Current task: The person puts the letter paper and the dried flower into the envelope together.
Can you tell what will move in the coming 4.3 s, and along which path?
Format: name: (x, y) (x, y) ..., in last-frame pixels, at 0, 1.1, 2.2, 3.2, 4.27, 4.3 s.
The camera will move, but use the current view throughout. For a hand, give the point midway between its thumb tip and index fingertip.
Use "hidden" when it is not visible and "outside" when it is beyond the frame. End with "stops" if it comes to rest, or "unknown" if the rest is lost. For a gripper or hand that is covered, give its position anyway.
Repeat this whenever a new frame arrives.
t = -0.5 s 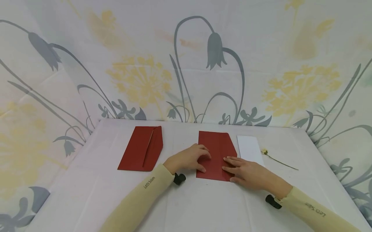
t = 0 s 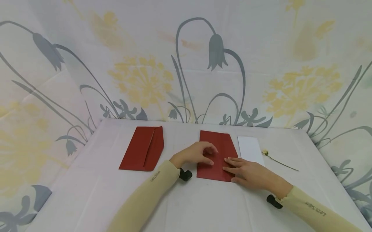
right hand: (229, 174) (228, 173) (229, 174) (236, 170) (262, 155) (262, 155)

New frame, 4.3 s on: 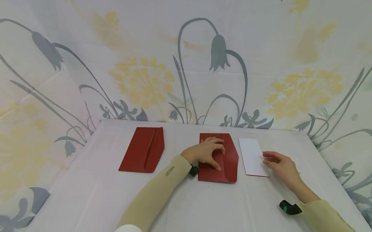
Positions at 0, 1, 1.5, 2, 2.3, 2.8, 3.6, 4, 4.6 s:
white letter paper: (253, 156) (250, 158) (252, 157) (258, 155) (258, 155) (259, 153) (253, 151) (247, 155) (244, 158)
right hand: (263, 157) (259, 161) (262, 159) (268, 158) (268, 154) (267, 154) (261, 153) (255, 156) (252, 160)

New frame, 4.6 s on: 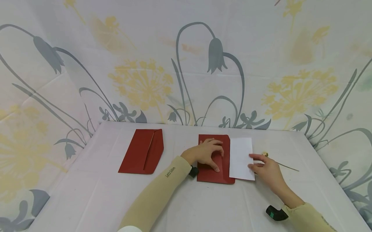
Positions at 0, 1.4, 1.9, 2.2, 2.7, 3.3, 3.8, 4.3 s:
white letter paper: (242, 158) (232, 161) (229, 161) (228, 160) (225, 160) stops
right hand: (250, 160) (239, 162) (234, 162) (231, 162) stops

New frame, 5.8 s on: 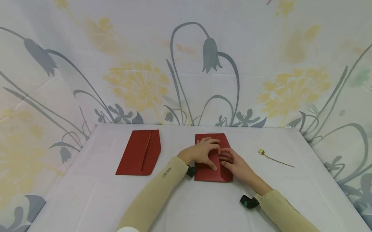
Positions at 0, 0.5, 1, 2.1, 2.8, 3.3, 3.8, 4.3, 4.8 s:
dried flower: (274, 160) (274, 160) (274, 160) (274, 160) (275, 161) (274, 160) (267, 157) (255, 156) (245, 155)
right hand: (222, 156) (224, 157) (236, 158) (278, 158) (273, 162) (273, 161) (265, 158) (255, 158) (244, 156)

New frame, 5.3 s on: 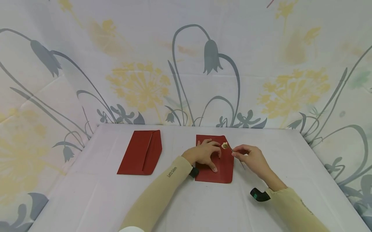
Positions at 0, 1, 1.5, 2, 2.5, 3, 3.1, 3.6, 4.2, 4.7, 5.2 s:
dried flower: (234, 153) (222, 152) (225, 154) (223, 153) (221, 153) (224, 151) (226, 151) (222, 152) (218, 148) (218, 147) hidden
right hand: (234, 152) (223, 147) (225, 148) (224, 149) (221, 151) (229, 145) (230, 144) (221, 150) (218, 154) (219, 155) (219, 158)

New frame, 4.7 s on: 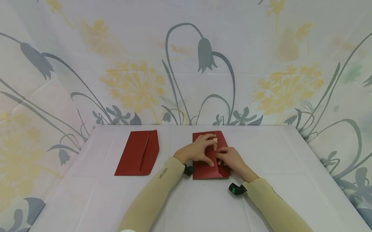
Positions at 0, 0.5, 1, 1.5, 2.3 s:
right hand: (216, 154) (216, 156) (216, 154) (221, 154) (224, 159)

